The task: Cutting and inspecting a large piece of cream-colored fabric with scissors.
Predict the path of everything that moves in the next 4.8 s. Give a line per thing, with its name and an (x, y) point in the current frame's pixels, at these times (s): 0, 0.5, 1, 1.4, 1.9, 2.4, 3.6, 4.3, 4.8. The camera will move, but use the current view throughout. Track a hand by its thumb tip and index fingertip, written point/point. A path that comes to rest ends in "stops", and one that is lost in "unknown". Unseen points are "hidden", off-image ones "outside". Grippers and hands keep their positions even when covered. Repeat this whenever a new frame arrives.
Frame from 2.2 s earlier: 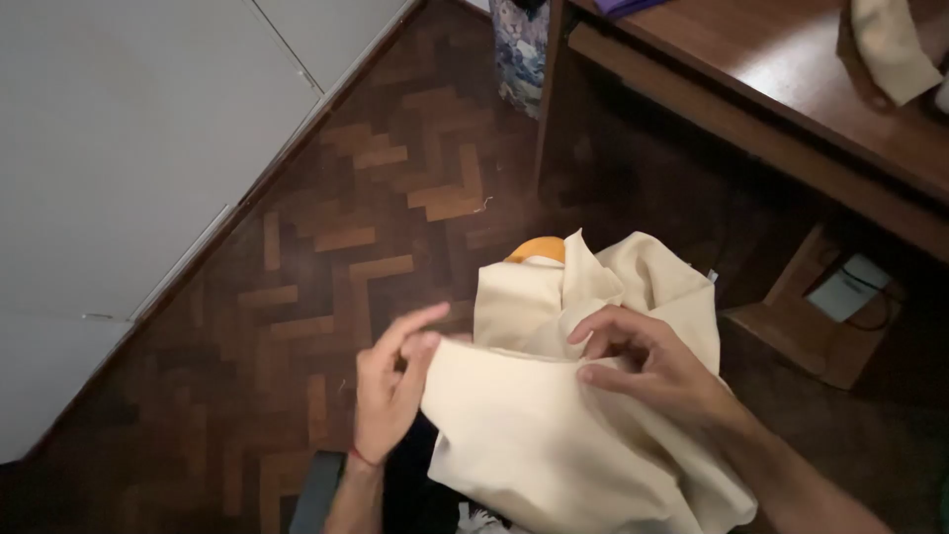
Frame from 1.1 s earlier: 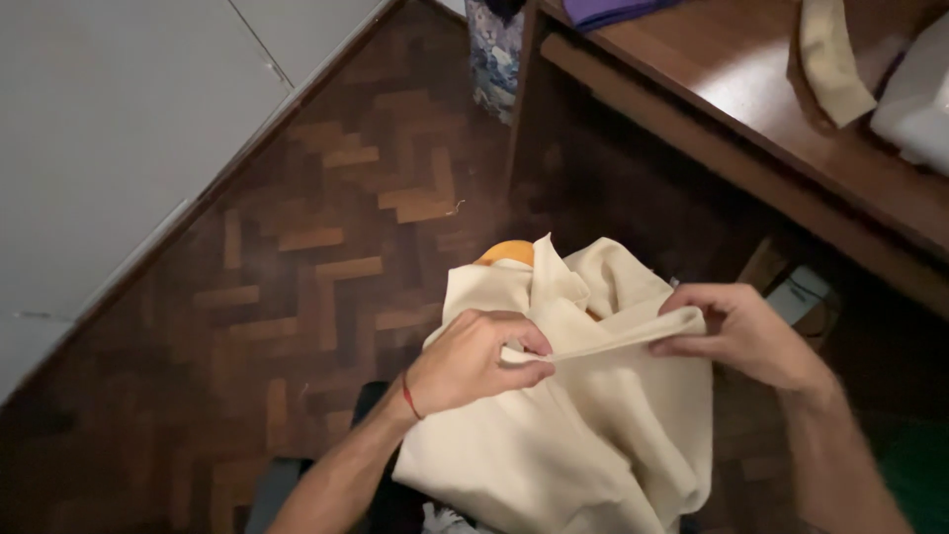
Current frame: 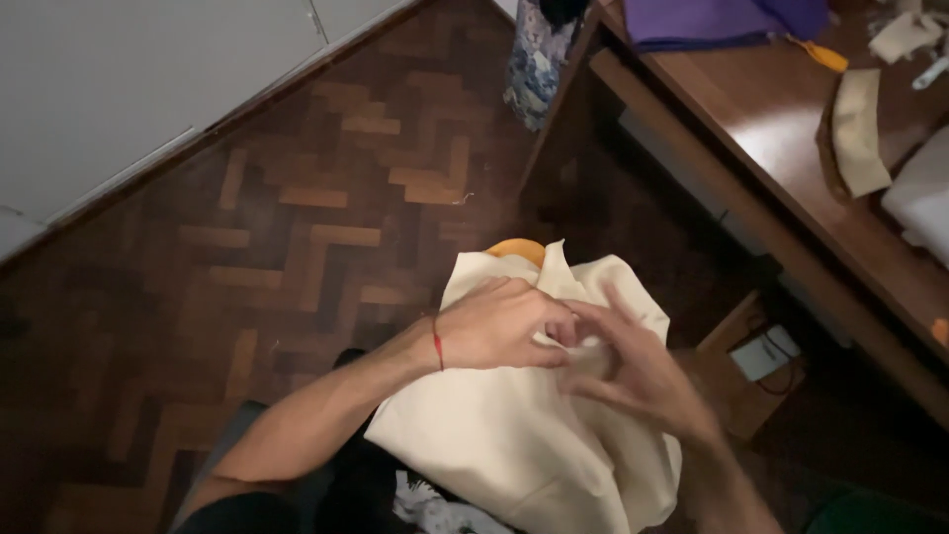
large cream fabric: (534, 403) (568, 399) (588, 416) (604, 433) (580, 414) (572, 400) (577, 389) (571, 381) (564, 382)
gold-handled scissors: hidden hidden hidden hidden hidden outside hidden hidden (825, 487)
left hand: (563, 370)/(559, 351) (491, 343)/(483, 324) (531, 340)/(532, 332) (533, 375)/(532, 359) (498, 267)/(488, 260) (680, 377)/(688, 356) (654, 387)/(648, 369) (656, 374)/(652, 359) (655, 373)/(649, 358)
right hand: (561, 386)/(561, 307) (608, 366)/(607, 359) (661, 424)/(673, 413) (688, 452)/(706, 437) (596, 446)/(607, 446) (552, 465)/(555, 456) (936, 482)/(912, 487) unknown

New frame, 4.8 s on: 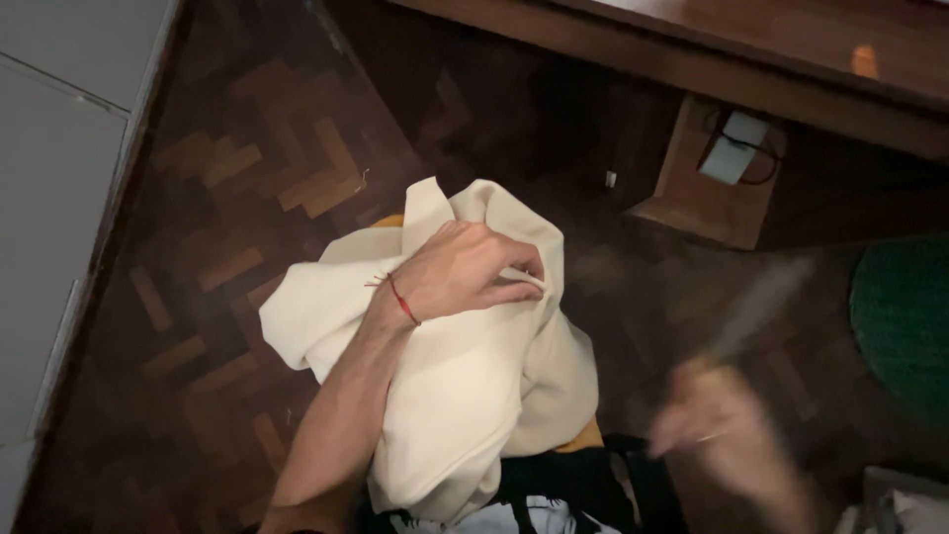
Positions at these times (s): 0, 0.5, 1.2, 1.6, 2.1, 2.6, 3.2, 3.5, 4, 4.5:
large cream fabric: (452, 356) (436, 359) (426, 347) (424, 347) (426, 352) (422, 354) (425, 353) stops
gold-handled scissors: (727, 349) (536, 419) (603, 350) (593, 346) (525, 407) (505, 404) (510, 403) (511, 402) (514, 397) (517, 396)
left hand: (538, 294)/(532, 277) (509, 335)/(527, 285) (502, 331)/(521, 291) (505, 336)/(531, 284) (510, 332)/(537, 285) (518, 327)/(548, 284) (530, 316)/(550, 270) (530, 317)/(556, 269) (539, 311)/(562, 270) (543, 312)/(565, 267)
right hand: (674, 406)/(665, 395) (541, 478)/(537, 448) (497, 357)/(551, 349) (517, 359)/(554, 354) (512, 455)/(532, 428) (492, 439)/(487, 412) (493, 434)/(493, 427) (493, 432)/(492, 426) stops

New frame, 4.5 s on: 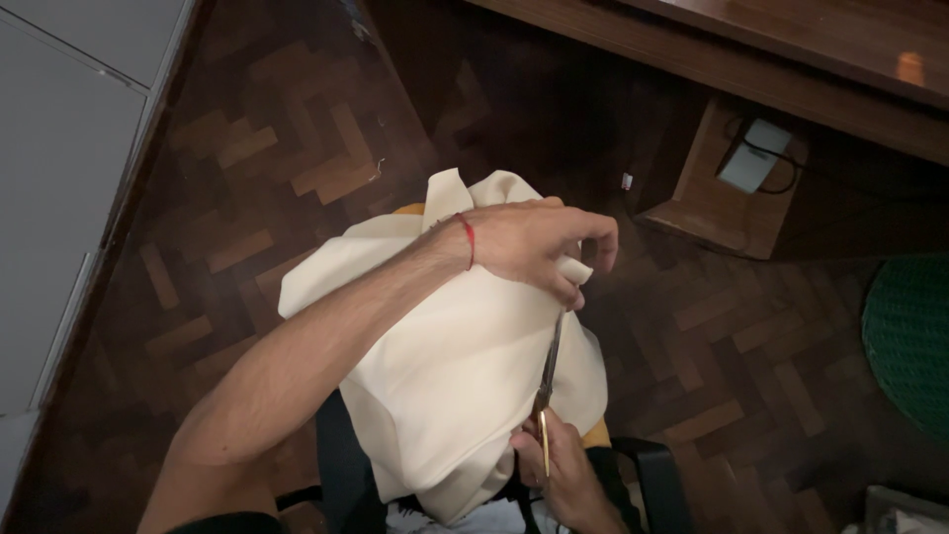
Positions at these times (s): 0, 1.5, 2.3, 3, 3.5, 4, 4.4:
gold-handled scissors: (544, 395) (546, 391) (549, 387) (550, 382) (553, 376) (554, 371) (555, 365)
left hand: (574, 310)/(598, 266) (579, 309)/(605, 264) (556, 307)/(602, 245) (553, 293)/(602, 219) (552, 290)/(601, 213) (553, 288)/(601, 209) (554, 288)/(598, 204)
right hand: (514, 425)/(506, 425) (516, 427)/(509, 423) (517, 420)/(509, 415) (525, 419)/(516, 408) (521, 408)/(519, 415) (522, 405)/(520, 412) (523, 399)/(517, 398)

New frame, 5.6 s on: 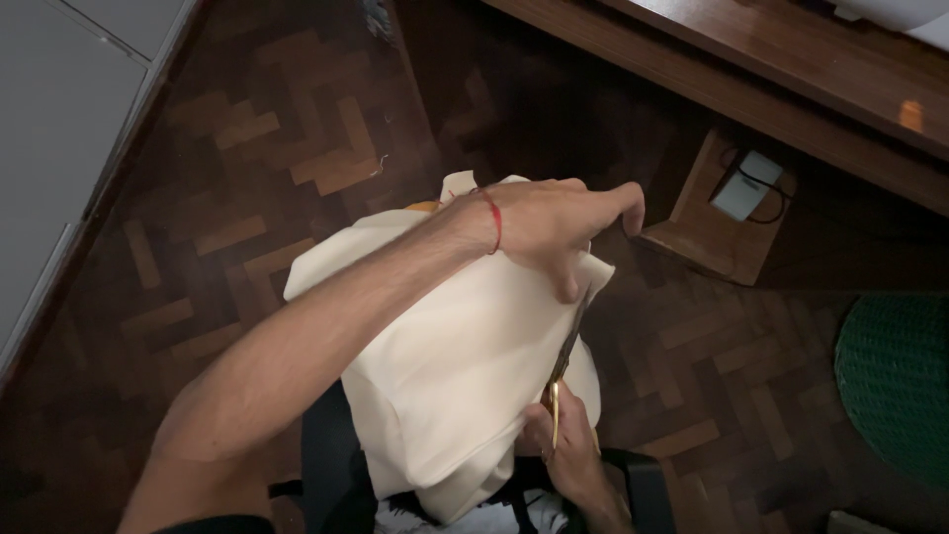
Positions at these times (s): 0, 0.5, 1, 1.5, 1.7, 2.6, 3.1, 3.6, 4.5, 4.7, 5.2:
large cream fabric: (457, 344) (458, 346) (458, 347) (459, 345) (458, 344) (461, 347) (459, 348) (457, 347) (469, 354) (492, 348) (520, 342)
gold-handled scissors: (562, 363) (567, 361) (569, 359) (578, 355) (582, 350) (591, 343) (592, 345) (591, 347) (744, 383) (830, 328) hidden
left hand: (564, 298)/(629, 222) (565, 302)/(636, 221) (568, 307)/(646, 220) (587, 288)/(648, 210) (585, 287)/(652, 212) (605, 289)/(664, 210) (603, 295)/(660, 233) (585, 318)/(611, 306) (588, 326)/(595, 320) (600, 336)/(612, 325) (558, 291)/(565, 274)
right hand: (533, 405)/(521, 398) (538, 400)/(526, 401) (540, 394)/(525, 389) (545, 390)/(532, 383) (555, 397)/(537, 371) (558, 386)/(543, 366) (554, 386)/(540, 371) (557, 410)/(536, 376) (629, 415)/(644, 371) (617, 335)/(667, 332) unknown

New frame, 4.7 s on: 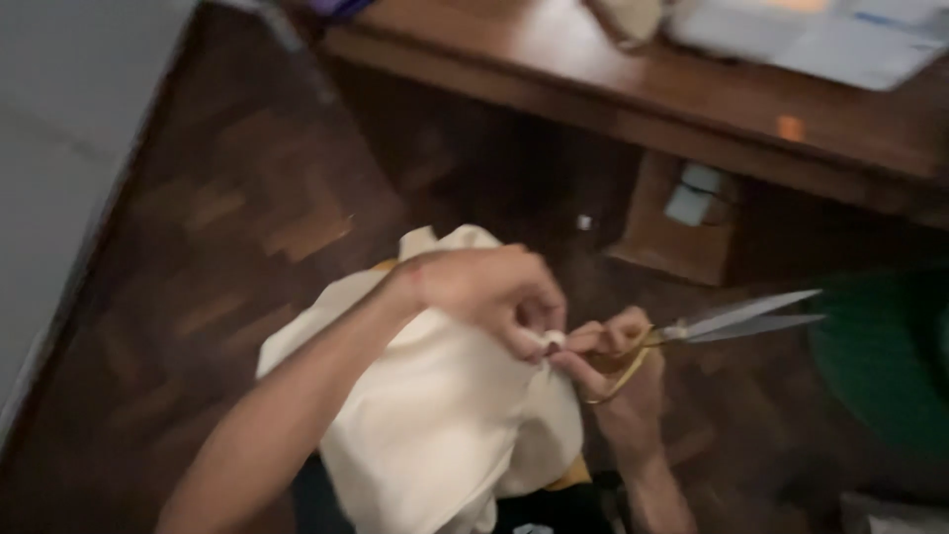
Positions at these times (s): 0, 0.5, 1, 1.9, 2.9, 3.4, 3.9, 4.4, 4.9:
large cream fabric: (437, 389) (458, 379) (451, 376) (435, 363) (351, 472) (391, 500) (268, 361) (355, 289) (413, 347)
gold-handled scissors: (667, 334) hidden hidden outside outside stops
left hand: (535, 360)/(548, 347) (486, 325)/(493, 307) (468, 305)/(466, 299) (391, 336)/(387, 318) outside (409, 440)/(410, 401) unknown

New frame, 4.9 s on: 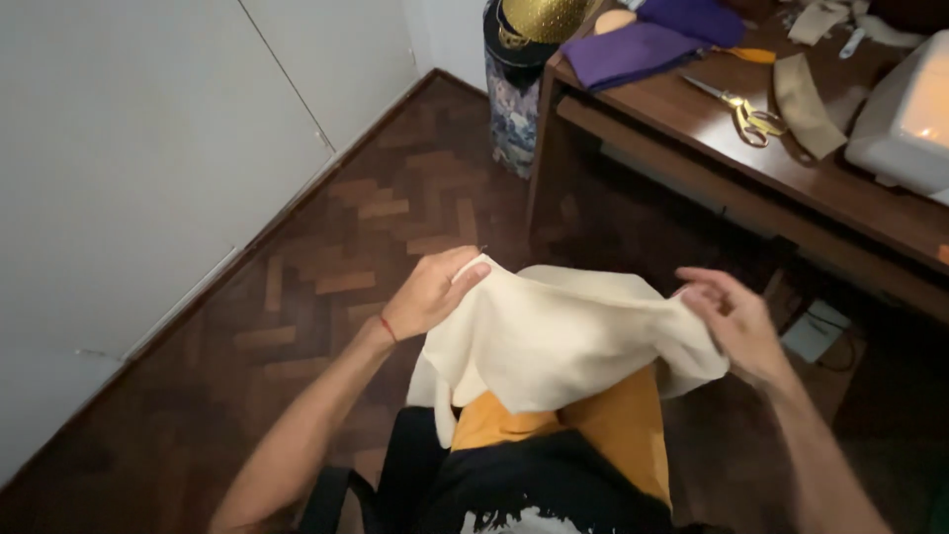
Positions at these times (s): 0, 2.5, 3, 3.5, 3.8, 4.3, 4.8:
large cream fabric: (556, 334) hidden (639, 184) (652, 356) (582, 338) (579, 295) (576, 295)

